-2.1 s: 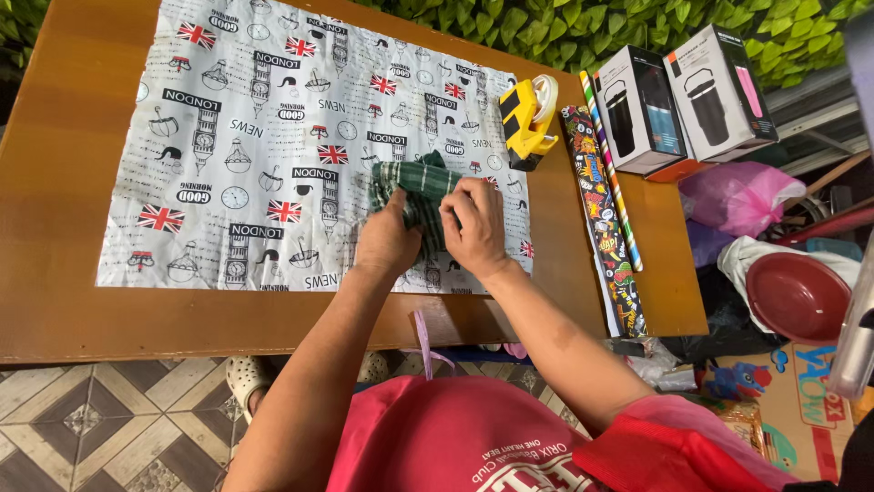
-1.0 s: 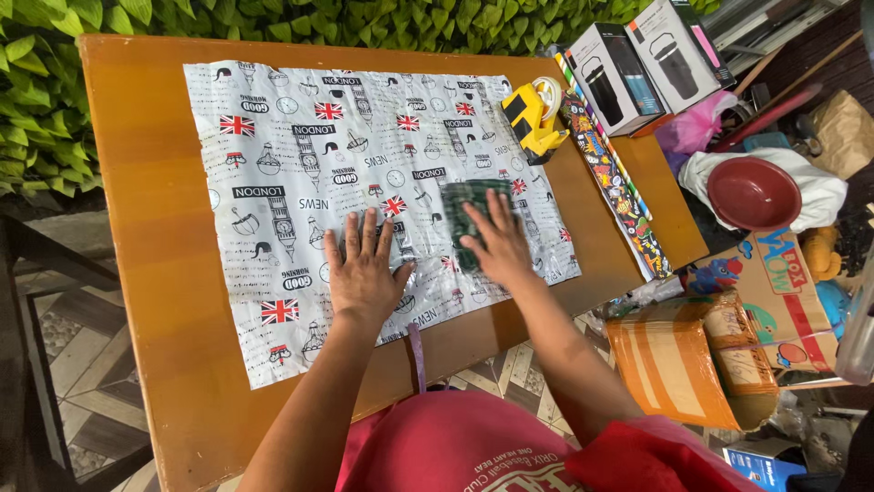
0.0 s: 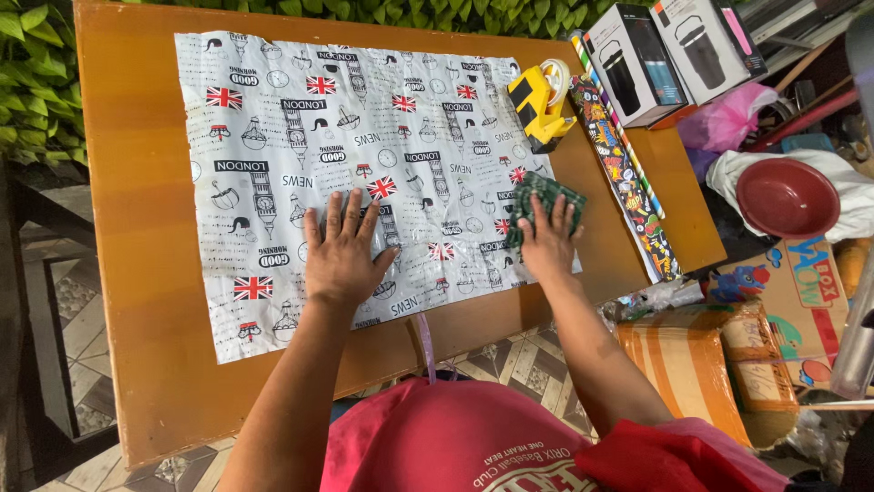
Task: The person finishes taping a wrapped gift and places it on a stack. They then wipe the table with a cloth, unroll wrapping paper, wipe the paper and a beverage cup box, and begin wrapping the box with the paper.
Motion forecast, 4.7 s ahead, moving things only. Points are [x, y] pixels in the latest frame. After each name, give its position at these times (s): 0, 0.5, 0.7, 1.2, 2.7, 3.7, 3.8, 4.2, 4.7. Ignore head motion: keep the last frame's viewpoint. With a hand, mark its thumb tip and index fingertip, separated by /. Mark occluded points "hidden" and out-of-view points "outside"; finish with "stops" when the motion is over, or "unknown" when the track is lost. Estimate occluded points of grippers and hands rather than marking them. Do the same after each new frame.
green plaid cloth: [545, 206] [489, 174] [407, 223] [351, 176] [560, 217] [336, 243] [327, 246] [251, 211] [378, 157]
left hand: [397, 248]/[374, 200] [369, 242]/[352, 206] [353, 243]/[339, 205] [339, 255]/[301, 213] [398, 275]/[385, 230] [375, 224]/[351, 189] [405, 242]/[376, 199] [311, 218]/[305, 176] [417, 197]/[417, 156]
right hand: [519, 218]/[532, 192] [458, 194]/[463, 157] [423, 251]/[403, 217] [365, 209]/[341, 176] [534, 227]/[546, 198] [376, 236]/[364, 207] [428, 197]/[410, 179] [443, 206]/[439, 179] [473, 199]/[469, 172]

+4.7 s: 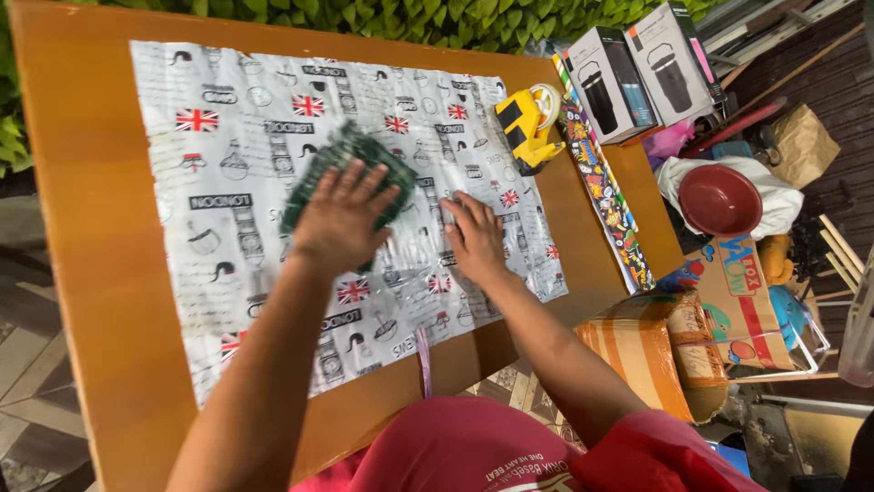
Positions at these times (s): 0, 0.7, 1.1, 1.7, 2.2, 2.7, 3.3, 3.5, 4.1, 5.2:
green plaid cloth: [348, 184] [246, 159] [138, 111] [188, 111] [263, 210] [330, 172] [399, 168] [427, 176] [433, 134] [413, 132]
left hand: [391, 228]/[391, 183] [317, 185]/[282, 147] [190, 115]/[162, 80] [256, 114]/[222, 69] [319, 213]/[296, 173] [365, 191]/[369, 159] [421, 178]/[426, 159] [458, 193]/[462, 157] [464, 155]/[459, 114] [461, 187]/[457, 150]
right hand: [448, 226]/[444, 198] [424, 234]/[430, 207] [416, 233]/[432, 214] [418, 232]/[433, 212] [417, 232]/[428, 199] [420, 232]/[427, 192] [460, 216]/[459, 187] [503, 214]/[501, 196] [494, 226]/[492, 205] [499, 223]/[493, 204]

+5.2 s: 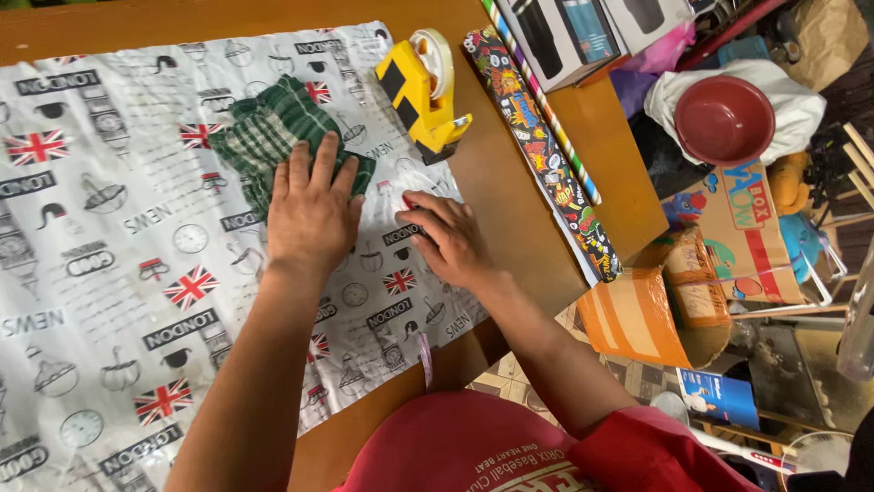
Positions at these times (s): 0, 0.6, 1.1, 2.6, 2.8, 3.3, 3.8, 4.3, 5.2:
green plaid cloth: [284, 144] [130, 320] outside outside outside [334, 318] [192, 368] [405, 300] [324, 358]
left hand: [363, 200]/[351, 155] [296, 270]/[288, 213] [243, 278]/[243, 234] [104, 311]/[71, 270] [199, 341]/[174, 282] [212, 348]/[158, 296] [242, 383]/[228, 322] [292, 352]/[263, 304] [331, 312]/[295, 272]
right hand: [417, 238]/[405, 217] [341, 263]/[326, 225] [318, 269]/[318, 227] [313, 263]/[311, 223] [247, 313]/[212, 278] [382, 282]/[372, 249] [303, 301]/[284, 267] [449, 233]/[435, 204] [364, 264]/[333, 249]

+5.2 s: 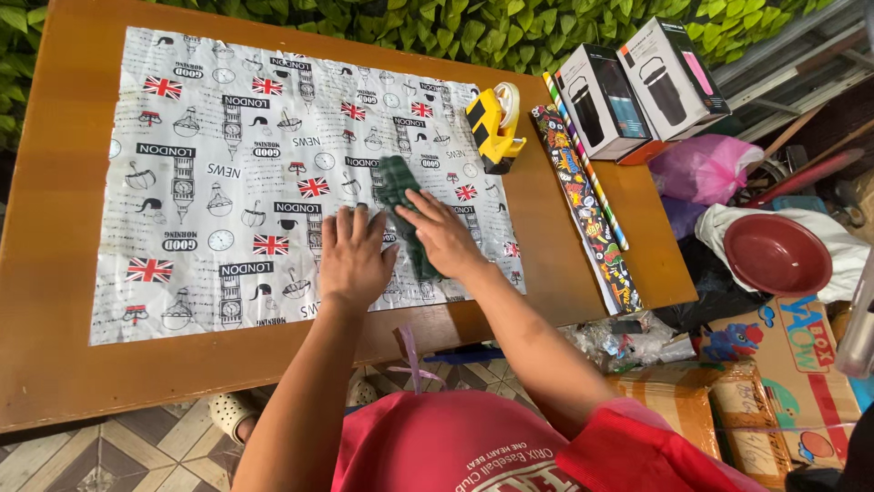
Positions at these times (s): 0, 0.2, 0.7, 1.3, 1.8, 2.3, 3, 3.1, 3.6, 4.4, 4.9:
green plaid cloth: [407, 216] [493, 208] [583, 225] stops
London-print wrapping paper sheet: [311, 184] [311, 184] [311, 184] [299, 184] [312, 173] [328, 160] [508, 66] [391, 66] [351, 163] [328, 161] [344, 178]
yellow tape dispenser: [494, 128] [494, 128] [505, 129] [545, 147] stops
left hand: [398, 245]/[380, 209] [394, 249]/[378, 214] [407, 249]/[388, 214] [450, 279]/[450, 231] [491, 282]/[491, 276] [503, 196]/[497, 194] unknown
right hand: [428, 230]/[408, 209] [495, 219]/[485, 195] [503, 168]/[536, 147] [545, 175]/[579, 162] [545, 222]/[557, 206] [483, 256]/[500, 230] [580, 136]/[583, 92] [526, 155]/[505, 115] [440, 245]/[442, 215] [558, 207]/[569, 194] [549, 174]/[557, 167]

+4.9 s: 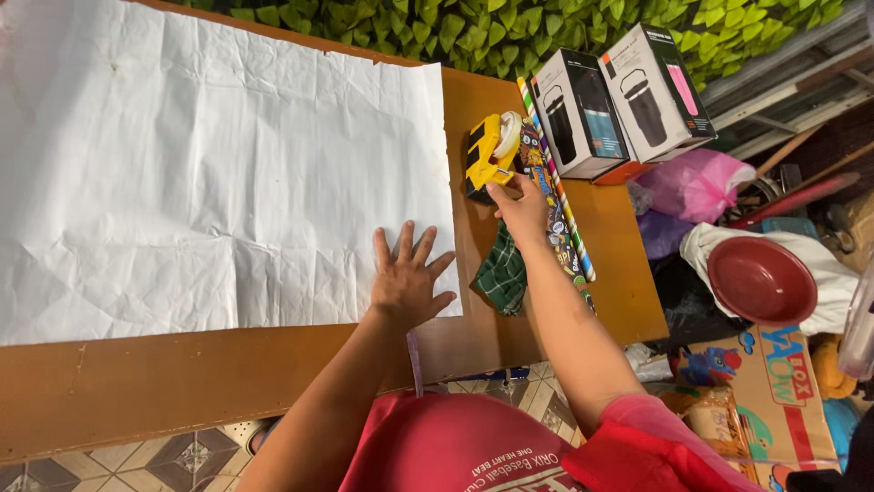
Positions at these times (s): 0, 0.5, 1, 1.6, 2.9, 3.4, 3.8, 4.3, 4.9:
green plaid cloth: [503, 267] [503, 267] [503, 267] [520, 218] [357, 202] [193, 184] [179, 220] [15, 206] [27, 211]
yellow tape dispenser: [492, 156] [482, 125] [462, 154] stops
left hand: [454, 297]/[451, 252] [458, 300]/[454, 256] [463, 301]/[459, 257] [432, 276]/[434, 253] [389, 229]/[385, 186] [242, 199]/[240, 172] [244, 243]/[233, 202] [120, 223]/[114, 187] [101, 228]/[95, 194]
right hand: [491, 187]/[502, 179] [479, 172]/[494, 152] [462, 186]/[476, 170] [537, 204]/[543, 188] [463, 275]/[463, 234] [344, 246]/[335, 202] [330, 245]/[332, 209] [329, 246]/[338, 211] [336, 242]/[337, 204]

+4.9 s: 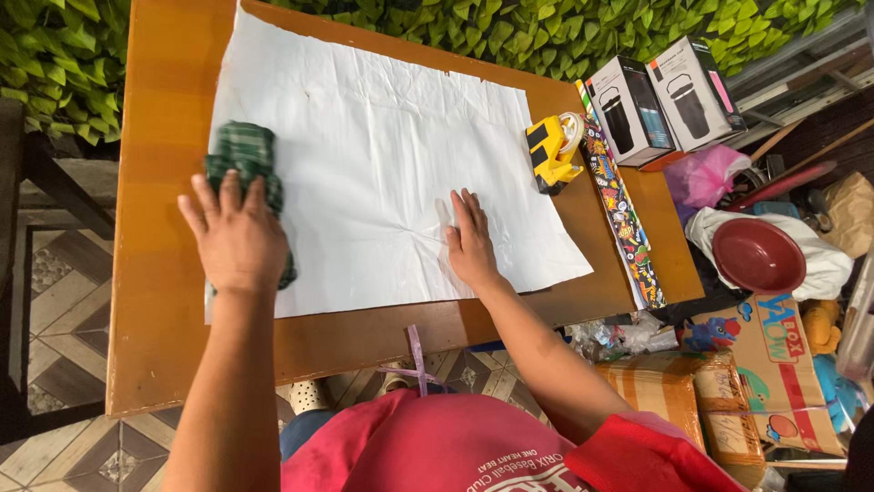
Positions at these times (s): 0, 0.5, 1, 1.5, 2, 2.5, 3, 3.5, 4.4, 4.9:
green plaid cloth: [246, 191] [425, 216] [561, 233] [452, 218] [447, 206] [479, 189] [518, 143] [468, 63] [467, 131] [314, 67]
London-print wrapping paper sheet: [389, 178] [389, 178] [389, 178] [389, 178] [381, 207] [378, 195] stops
left hand: [274, 210]/[267, 178] [414, 220]/[401, 182] [427, 251]/[418, 208] [430, 246]/[416, 203] [425, 275]/[406, 226] [485, 255]/[470, 205] [528, 194]/[517, 153] [467, 106]/[468, 82] [466, 178]/[483, 152] [345, 110]/[344, 79]
right hand: [450, 228]/[456, 193] [412, 244]/[405, 208] [565, 245]/[554, 223] [451, 237]/[445, 215] [463, 230]/[452, 200] [517, 261]/[504, 207] [520, 255]/[547, 192] [513, 244]/[522, 204] [500, 235]/[511, 207] [480, 229]/[493, 193]

